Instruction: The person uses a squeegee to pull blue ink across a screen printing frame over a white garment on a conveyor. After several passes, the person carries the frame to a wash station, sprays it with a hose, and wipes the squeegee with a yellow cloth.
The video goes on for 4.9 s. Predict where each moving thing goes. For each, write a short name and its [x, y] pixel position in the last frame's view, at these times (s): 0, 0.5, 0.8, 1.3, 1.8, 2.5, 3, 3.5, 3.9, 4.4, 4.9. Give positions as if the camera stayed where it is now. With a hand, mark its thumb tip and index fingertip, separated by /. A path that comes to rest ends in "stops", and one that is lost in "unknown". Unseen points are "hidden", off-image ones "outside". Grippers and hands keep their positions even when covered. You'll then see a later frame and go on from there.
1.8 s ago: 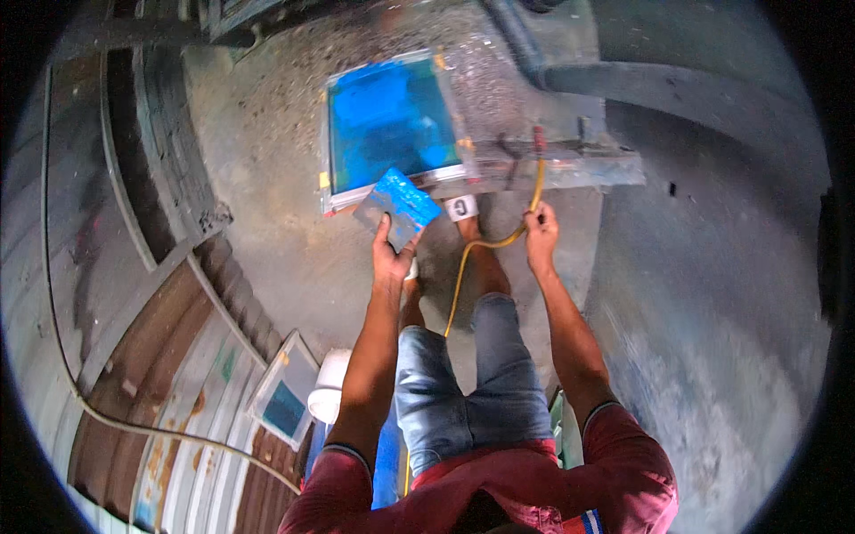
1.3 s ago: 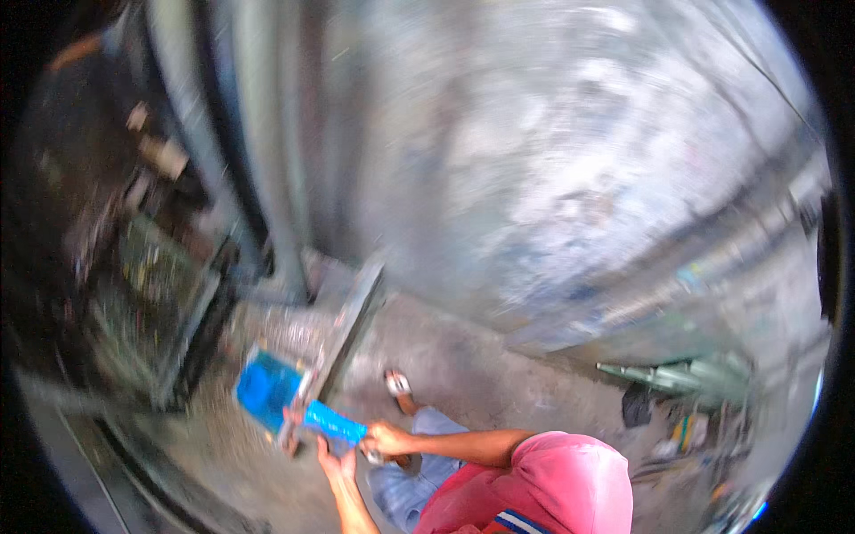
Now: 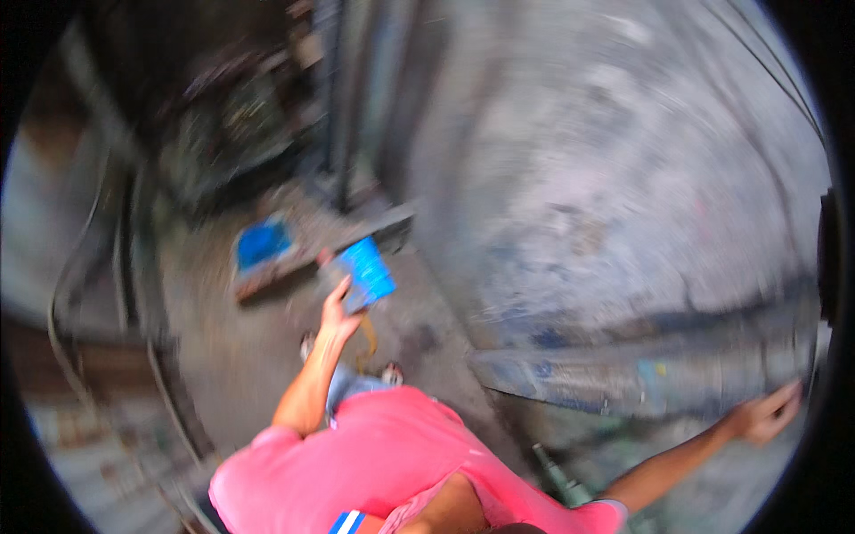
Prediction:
gray squeegee with red edge: [359, 275] [316, 249] [279, 243] [281, 256] [302, 240] [243, 275] [252, 216] [260, 210] [261, 205] [268, 208] [273, 217]
yellow hose with red spray nozzle: [327, 259] [284, 243] [311, 225] [305, 258] [313, 261] [309, 245] [293, 226] [290, 220] [300, 214] [293, 205] [288, 204]
left hand: [346, 279]/[350, 275] [300, 253]/[314, 248] [263, 246]/[279, 248] [267, 256]/[278, 263] [292, 241]/[301, 246] [239, 274]/[242, 283] [252, 214]/[251, 220] [254, 205]/[256, 213] [253, 202]/[254, 213] [259, 203]/[263, 211] [265, 212]/[268, 221]
right hand: [796, 384]/[790, 391] [335, 297]/[334, 296] [329, 255]/[327, 260] [314, 268]/[318, 267] [318, 271]/[320, 270] [324, 252]/[326, 255] [309, 235]/[312, 232] [304, 229]/[307, 227] [314, 227]/[315, 222] [306, 215]/[308, 212] [300, 215]/[302, 215]

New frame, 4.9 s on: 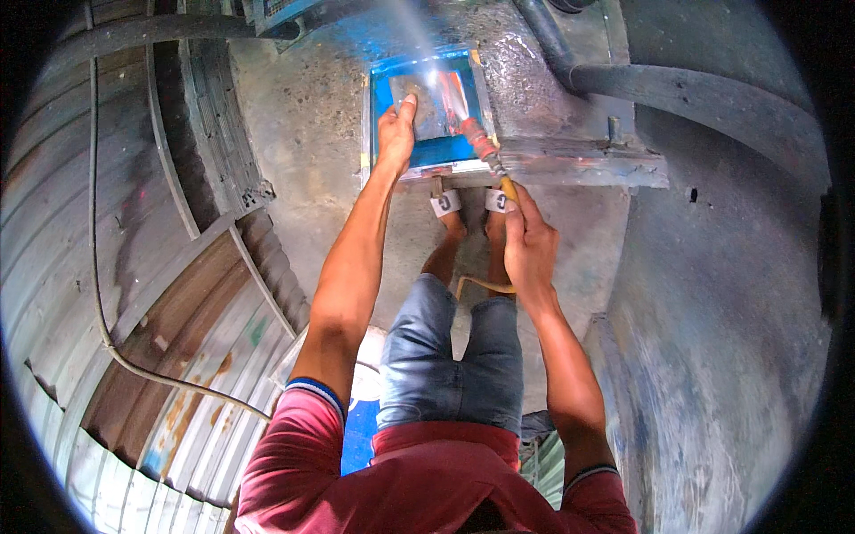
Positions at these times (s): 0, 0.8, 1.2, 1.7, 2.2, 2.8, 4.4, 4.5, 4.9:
gray squeegee with red edge: [429, 104] [404, 99] [400, 96] [362, 88] [375, 99] [397, 120] [328, 87] [329, 101] [348, 110]
yellow hose with red spray nozzle: [481, 143] [486, 143] [484, 148] [468, 171] [464, 128] [463, 130] [456, 188] [437, 193] [407, 194]
left hand: [411, 97]/[415, 101] [382, 96]/[387, 96] [378, 92]/[381, 99] [364, 98]/[356, 87] [365, 122]/[381, 97] [389, 144]/[411, 126] [311, 89]/[323, 93] [320, 90]/[335, 95] [358, 114]/[391, 116]
right hand: [510, 206]/[510, 185] [523, 205]/[523, 185] [521, 215]/[518, 195] [511, 237]/[510, 212] [507, 184]/[505, 169] [509, 178]/[505, 160] [495, 262]/[496, 238] [492, 264]/[492, 239] [481, 257]/[479, 230]

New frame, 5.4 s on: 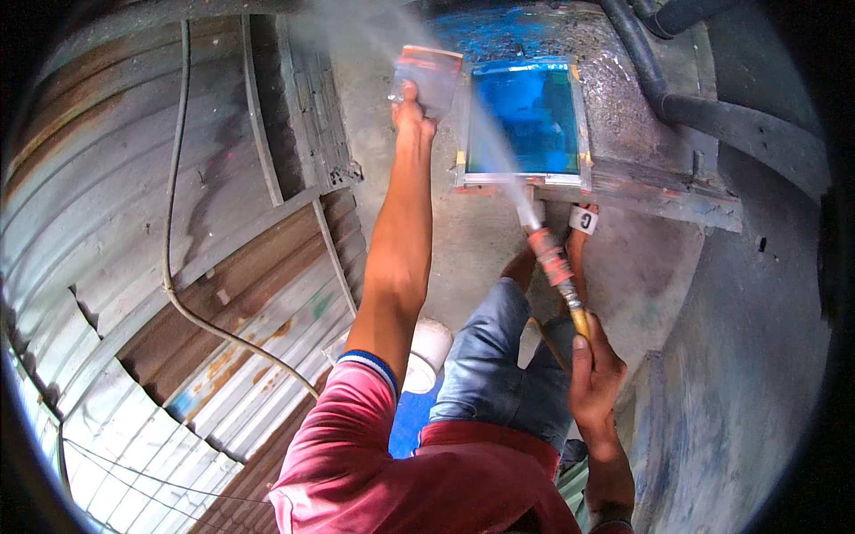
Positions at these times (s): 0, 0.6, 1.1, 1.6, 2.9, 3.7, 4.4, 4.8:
gray squeegee with red edge: [427, 80] [377, 108] [425, 129] [461, 194] [442, 157] [395, 154] [410, 181] [416, 176]
yellow hose with red spray nozzle: [550, 258] [522, 271] [582, 260] [580, 235] [588, 223] [525, 216] [477, 124] [462, 109]
blue screen printing frame with tape: [522, 121] [522, 121] [522, 121] [522, 121] [466, 101] [436, 107] [433, 122] [433, 115]
left hand: [407, 84]/[405, 82] [384, 105]/[406, 111] [407, 135]/[430, 123] [435, 185]/[446, 190] [438, 141]/[435, 141] [395, 137]/[392, 136] [406, 166]/[395, 168] [413, 161]/[397, 164]
right hand: [581, 339]/[582, 314] [571, 347]/[572, 318] [604, 328]/[606, 311] [607, 282]/[607, 269] [613, 280]/[616, 263] [554, 267]/[557, 251] [514, 150]/[514, 149] [499, 129]/[499, 129]

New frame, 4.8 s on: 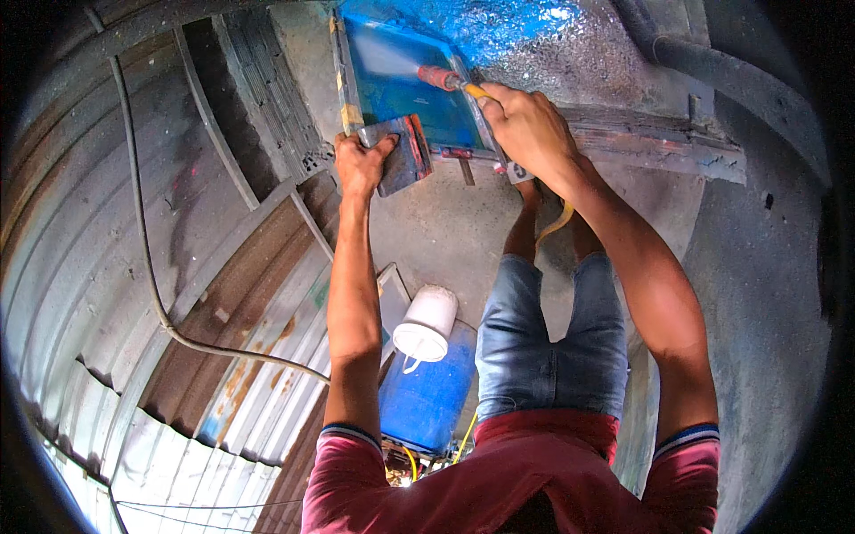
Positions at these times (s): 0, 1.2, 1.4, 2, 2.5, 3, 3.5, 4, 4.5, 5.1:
gray squeegee with red edge: [397, 154] [405, 145] [407, 144] [416, 134] [422, 127] [424, 124] [427, 119] [429, 114] [431, 110] [392, 139]
yellow hose with red spray nozzle: [441, 79] [476, 67] [465, 62] [479, 91] [493, 81] [494, 75] [495, 68] [494, 63] [489, 58] [482, 134]
blue screen printing frame with tape: [407, 84] [419, 77] [419, 74] [419, 74] [422, 65] [423, 60] [424, 57] [427, 55] [430, 49] [418, 87]
left hand: [391, 138]/[374, 143] [400, 129]/[379, 127] [402, 126]/[371, 125] [412, 117]/[387, 114] [421, 107]/[397, 104] [422, 105]/[397, 104] [426, 101]/[401, 96] [429, 96]/[400, 93] [431, 90]/[402, 88] [382, 126]/[369, 126]
right hand: [489, 100]/[488, 98] [515, 91]/[511, 87] [503, 88]/[501, 82] [512, 121]/[513, 112] [523, 115]/[525, 106] [528, 110]/[527, 98] [532, 104]/[528, 97] [533, 100]/[530, 93] [527, 101]/[525, 86] [521, 180]/[517, 166]

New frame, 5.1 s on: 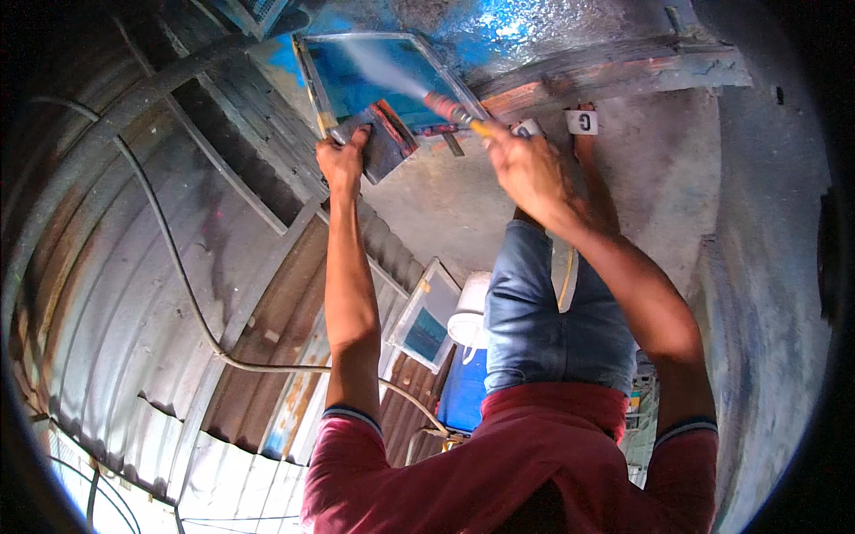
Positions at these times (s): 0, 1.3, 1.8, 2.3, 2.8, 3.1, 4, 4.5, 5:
gray squeegee with red edge: [378, 139] [374, 173] [375, 139] [464, 151] [535, 166] [542, 170] [413, 111] [310, 100] [604, 441]
yellow hose with red spray nozzle: [448, 109] [458, 158] [546, 120] [650, 105] [555, 88] [556, 71] [527, 182] [539, 328] [788, 220]
blue screen printing frame with tape: [385, 84] [391, 98] [386, 76] [445, 49] [485, 74] [489, 77] [468, 113] stops
left hand: [364, 130]/[354, 133] [359, 165]/[352, 146] [363, 122]/[364, 119] [494, 57]/[482, 49] [570, 143]/[554, 121] [569, 146]/[555, 127] [391, 123]/[393, 116] [297, 110]/[327, 92] [596, 459]/[654, 429]
right hand: [499, 143]/[494, 130] [514, 185]/[510, 167] [573, 154]/[573, 142] [666, 186]/[670, 161] [597, 116]/[585, 95] [581, 95]/[572, 79] [574, 251]/[567, 215] [542, 436]/[544, 416] [705, 433]/[703, 432]

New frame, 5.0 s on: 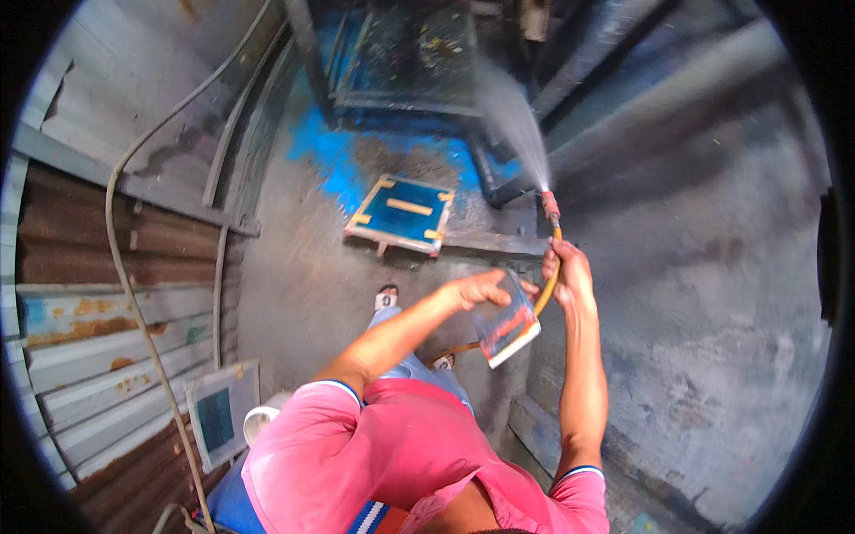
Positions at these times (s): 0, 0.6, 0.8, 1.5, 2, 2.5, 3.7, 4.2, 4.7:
gray squeegee with red edge: [504, 320] [510, 240] [521, 251] [521, 286] [469, 240] [327, 492] [472, 508] outside outside
yellow hose with red spray nozzle: [550, 207] [467, 150] [489, 164] [498, 206] [502, 182] [456, 226] hidden hidden hidden
blue screen printing frame with tape: [402, 214] [402, 214] [402, 214] [402, 214] [402, 214] [380, 223] [348, 410] outside outside
left hand: [509, 299]/[532, 287] [510, 223]/[511, 217] [526, 235]/[525, 231] [521, 269]/[512, 264] [458, 229]/[455, 230] [311, 489]/[308, 489] [469, 512]/[478, 509] outside outside
right hand: [553, 241]/[553, 246] [724, 481]/[724, 479] unknown

